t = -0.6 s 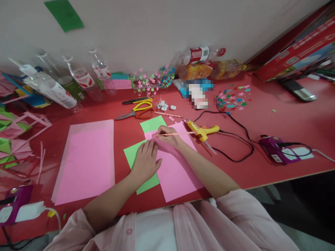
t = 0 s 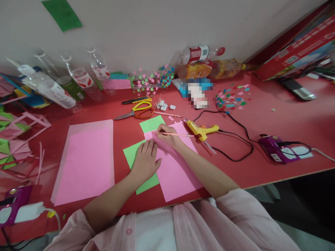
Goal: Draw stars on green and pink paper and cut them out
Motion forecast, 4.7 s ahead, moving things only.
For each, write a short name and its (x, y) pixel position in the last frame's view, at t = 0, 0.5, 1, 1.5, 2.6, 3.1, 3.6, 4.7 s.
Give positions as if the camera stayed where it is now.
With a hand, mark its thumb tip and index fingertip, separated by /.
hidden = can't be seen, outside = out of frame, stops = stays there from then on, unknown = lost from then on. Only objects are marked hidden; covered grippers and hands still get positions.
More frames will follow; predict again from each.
right hand: (158, 133)/(160, 134) (157, 133)/(160, 135) (159, 134)/(162, 135) (157, 134)/(160, 136) (156, 134)/(160, 135) (158, 134)/(161, 135) (155, 136)/(159, 138) (153, 130)/(155, 131)

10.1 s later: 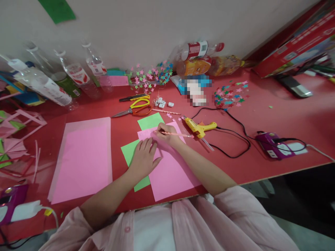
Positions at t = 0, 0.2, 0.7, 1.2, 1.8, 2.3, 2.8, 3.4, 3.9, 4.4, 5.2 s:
pink patterned pencil: (175, 135) (174, 135) (178, 127) (177, 130) (175, 129) (174, 129) (173, 130) (175, 130) (175, 130) (174, 131) (174, 133)

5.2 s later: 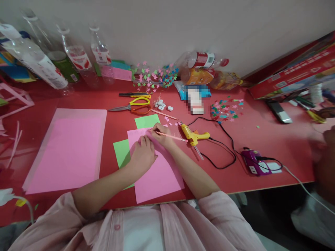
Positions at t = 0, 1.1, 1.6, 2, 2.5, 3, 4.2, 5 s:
pink patterned pencil: (170, 136) (170, 137) (170, 137) (172, 130) (169, 128) (166, 136) (167, 135) (169, 136)
pink paper sheet: (154, 160) (154, 160) (154, 161) (150, 162) (142, 166) stops
left hand: (155, 153)/(150, 139) (155, 153)/(150, 139) (154, 153)/(149, 139) (154, 155)/(152, 138) (153, 156)/(147, 142) (147, 161)/(144, 144) stops

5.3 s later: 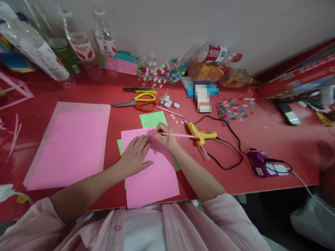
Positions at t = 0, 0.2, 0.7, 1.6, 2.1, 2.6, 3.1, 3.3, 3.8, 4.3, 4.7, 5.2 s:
right hand: (156, 132)/(159, 134) (154, 132)/(158, 134) (151, 131)/(155, 134) (155, 132)/(158, 134) (156, 132)/(158, 134) (154, 134)/(155, 136) (153, 132)/(156, 136) (161, 126)/(162, 128) (159, 131)/(160, 132) stops

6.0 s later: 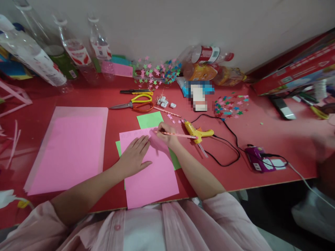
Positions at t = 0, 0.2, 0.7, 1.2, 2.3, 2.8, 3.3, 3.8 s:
pink patterned pencil: (176, 135) (175, 135) (174, 137) (174, 136) (176, 139) (175, 137) (184, 131) (182, 134)
right hand: (154, 130)/(160, 133) (155, 131)/(158, 133) (152, 131)/(156, 133) (156, 131)/(158, 133) (155, 133)/(157, 135) (154, 132)/(157, 135) (164, 130)/(164, 129) (159, 131)/(163, 132)

